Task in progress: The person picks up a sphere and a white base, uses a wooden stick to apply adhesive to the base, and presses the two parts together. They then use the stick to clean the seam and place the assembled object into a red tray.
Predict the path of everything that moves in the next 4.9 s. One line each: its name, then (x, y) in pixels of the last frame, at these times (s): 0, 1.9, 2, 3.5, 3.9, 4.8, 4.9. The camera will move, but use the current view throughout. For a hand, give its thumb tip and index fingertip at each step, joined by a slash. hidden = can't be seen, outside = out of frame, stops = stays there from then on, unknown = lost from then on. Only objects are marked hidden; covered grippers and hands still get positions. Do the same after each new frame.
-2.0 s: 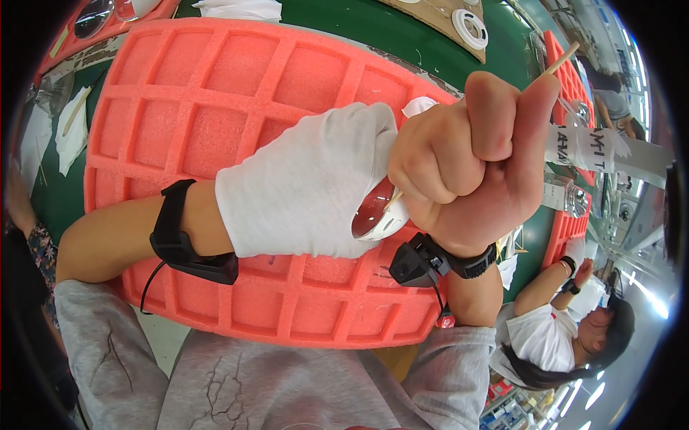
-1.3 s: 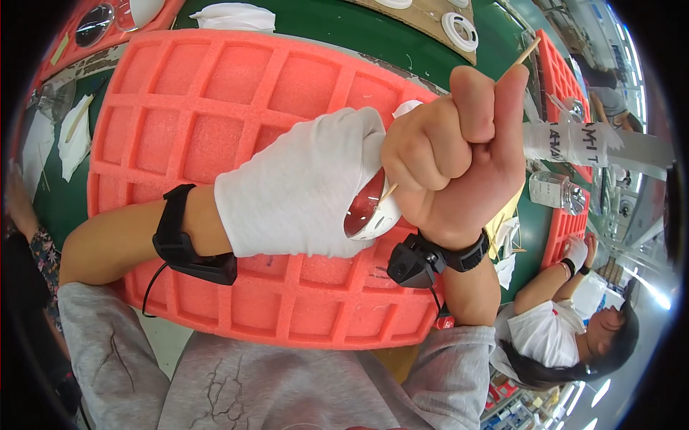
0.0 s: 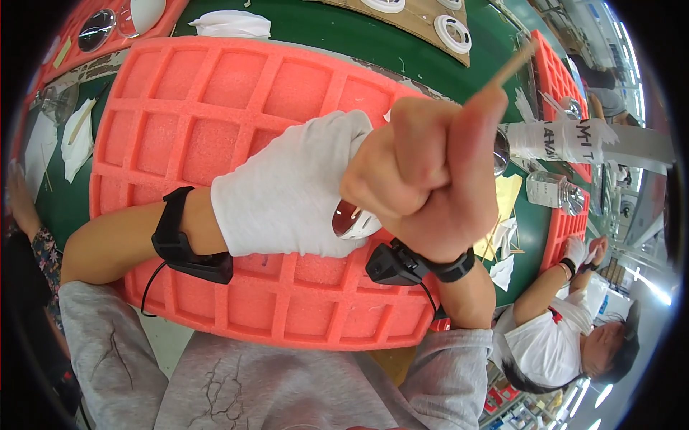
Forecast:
clear sphere with white base: (356, 214) (360, 210) (360, 210) (367, 196) stops
thin wooden stick: (452, 127) (439, 117) (438, 115) (420, 238) (398, 203) (419, 212) (426, 208)
left hand: (371, 226)/(366, 184) (376, 209)/(364, 167) (377, 209)/(365, 167) (364, 217)/(382, 168) (363, 216)/(386, 170) (372, 222)/(385, 166) (373, 221)/(384, 164)
right hand: (506, 91)/(435, 173) (500, 60)/(453, 137) (500, 59)/(455, 134) (387, 210)/(382, 197) (387, 206)/(389, 197) (400, 202)/(396, 190) (402, 197)/(394, 186)

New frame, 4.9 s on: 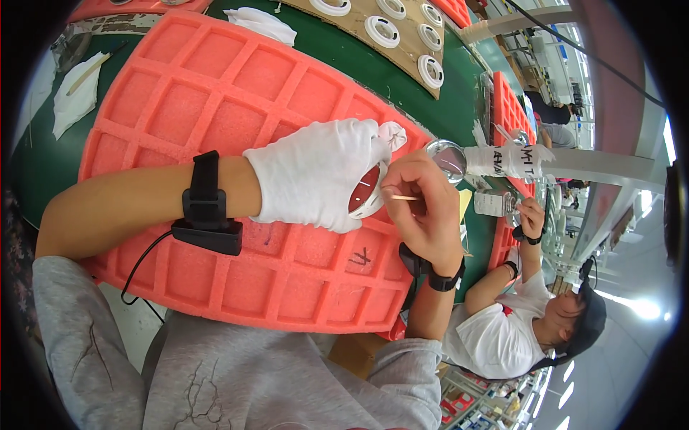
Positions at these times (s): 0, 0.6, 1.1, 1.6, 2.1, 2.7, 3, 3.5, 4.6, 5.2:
clear sphere with white base: (366, 190) (357, 196) (360, 195) (358, 194) (356, 194) (357, 193) (353, 198) (350, 196) (361, 195) (364, 197)
thin wooden stick: (410, 199) (402, 228) (417, 213) (423, 214) (427, 215) (437, 227) (434, 231) (428, 220) (418, 242) (428, 221)
left hand: (364, 210)/(377, 166) (362, 215)/(390, 175) (352, 206)/(373, 174) (346, 206)/(373, 174) (346, 208)/(372, 175) (340, 209)/(371, 175) (337, 213)/(379, 180) (339, 217)/(382, 182) (344, 206)/(366, 169) (347, 206)/(360, 178)
right hand: (390, 191)/(388, 180) (376, 199)/(384, 190) (388, 193)/(390, 188) (389, 203)/(388, 199) (399, 198)/(399, 196) (413, 215)/(411, 209) (406, 219)/(405, 213) (392, 216)/(393, 205) (395, 206)/(395, 205) (397, 207)/(396, 202)

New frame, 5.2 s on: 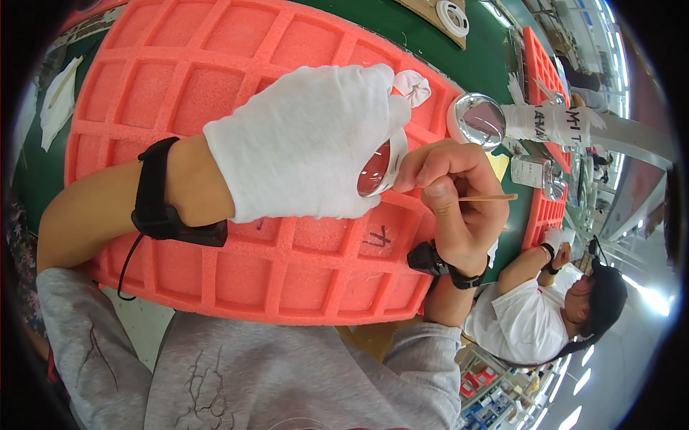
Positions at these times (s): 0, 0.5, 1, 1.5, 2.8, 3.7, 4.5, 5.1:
clear sphere with white base: (380, 166) (383, 167) (378, 157) (355, 170) hidden hidden hidden (355, 156)
thin wooden stick: (463, 198) (465, 192) (470, 218) (494, 103) (398, 42) (342, 62) (403, 64) (442, 207)
left hand: (359, 178)/(374, 141) (367, 179)/(377, 141) (365, 178)/(381, 164) (339, 225)/(370, 203) (344, 250)/(355, 248) (350, 254)/(376, 235) (336, 258)/(367, 232) (333, 259)/(360, 248)
right hand: (422, 179)/(420, 172) (424, 186)/(415, 176) (431, 175)/(442, 161) (549, 82)/(482, 141) (410, 103)/(356, 141) (405, 95)/(375, 198) (435, 116)/(368, 163) (395, 181)/(395, 152)

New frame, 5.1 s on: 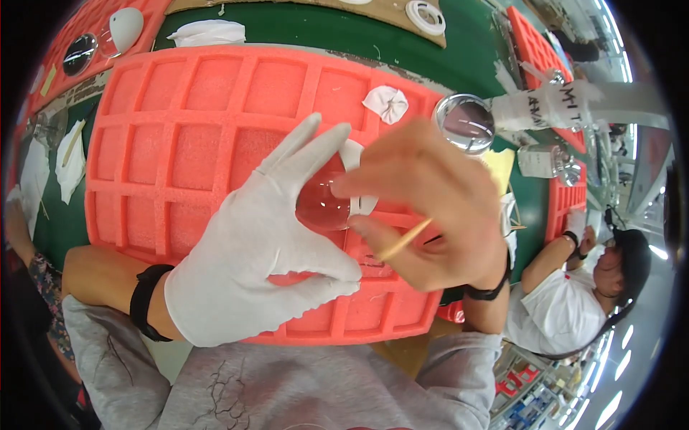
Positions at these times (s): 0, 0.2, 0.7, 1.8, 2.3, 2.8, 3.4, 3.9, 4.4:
clear sphere with white base: (334, 191) (336, 194) (339, 192) (336, 174) (334, 198) (310, 214) (325, 205) (338, 198) (340, 183)
thin wooden stick: (415, 233) (386, 283) (415, 230) hidden (444, 107) (439, 144) (312, 161) (414, 103) (446, 74)
left hand: (326, 289)/(346, 278) (331, 293)/(342, 286) (350, 230)/(379, 163) (337, 214)/(358, 196) (329, 255)/(335, 248) (330, 261)/(351, 201) (340, 249)/(356, 192) (329, 261)/(337, 253) (340, 251)/(345, 239)
right hand: (366, 214)/(357, 189) (365, 236)/(350, 221) (371, 202)/(377, 191) (390, 228)/(397, 208) (502, 68)/(443, 144) (462, 123)/(392, 199) (340, 190)/(344, 237) (444, 51)/(424, 140) (471, 42)/(465, 100)

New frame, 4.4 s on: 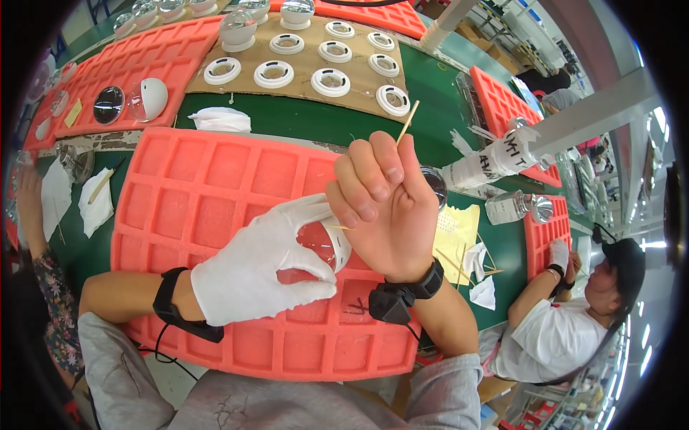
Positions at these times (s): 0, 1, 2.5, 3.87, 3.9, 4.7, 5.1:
thin wooden stick: (388, 161) (465, 269) hidden hidden hidden (456, 265) (440, 246)
left hand: (325, 292)/(328, 283) (328, 275)/(324, 268) (284, 301)/(296, 285) (324, 276)/(340, 214) (324, 276)/(340, 215) (318, 269)/(328, 261) (318, 279)/(325, 272)
right hand: (406, 132)/(399, 178) (479, 237)/(475, 228) (329, 266)/(331, 256) (351, 246)/(351, 244) (351, 246)/(351, 244) (451, 257)/(452, 251) (524, 221)/(502, 213)

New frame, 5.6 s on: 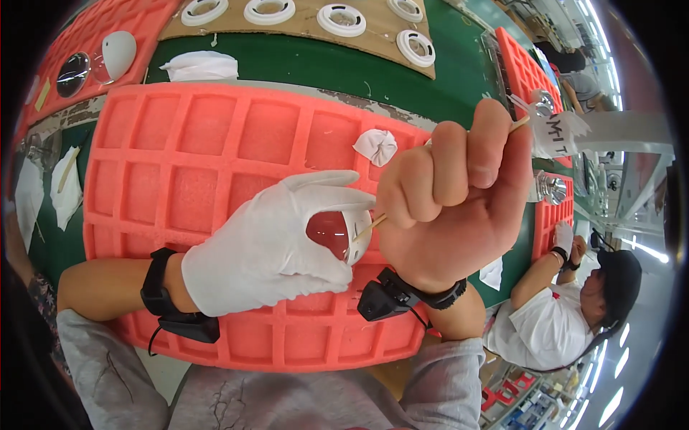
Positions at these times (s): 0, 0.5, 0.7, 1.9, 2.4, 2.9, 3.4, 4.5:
clear sphere with white base: (339, 233) (342, 251) (339, 250) (336, 240) (336, 240) (336, 241) hidden (334, 243)
thin wooden stick: (441, 177) (461, 199) (452, 197) (465, 190) (409, 289) (444, 181) (465, 229) (443, 159)
left hand: (334, 288)/(330, 278) (335, 278)/(365, 223) (334, 273)/(362, 218) (339, 276)/(364, 212) (342, 276)/(366, 223) (333, 284)/(358, 235) (349, 280)/(374, 219) (327, 289)/(339, 253)
right hand: (523, 128)/(484, 176) (537, 189)/(436, 235) (518, 167)/(426, 225) (526, 163)/(443, 241) (435, 99)/(355, 195) (507, 137)/(437, 209) (446, 216)/(375, 269) (486, 135)/(428, 212)

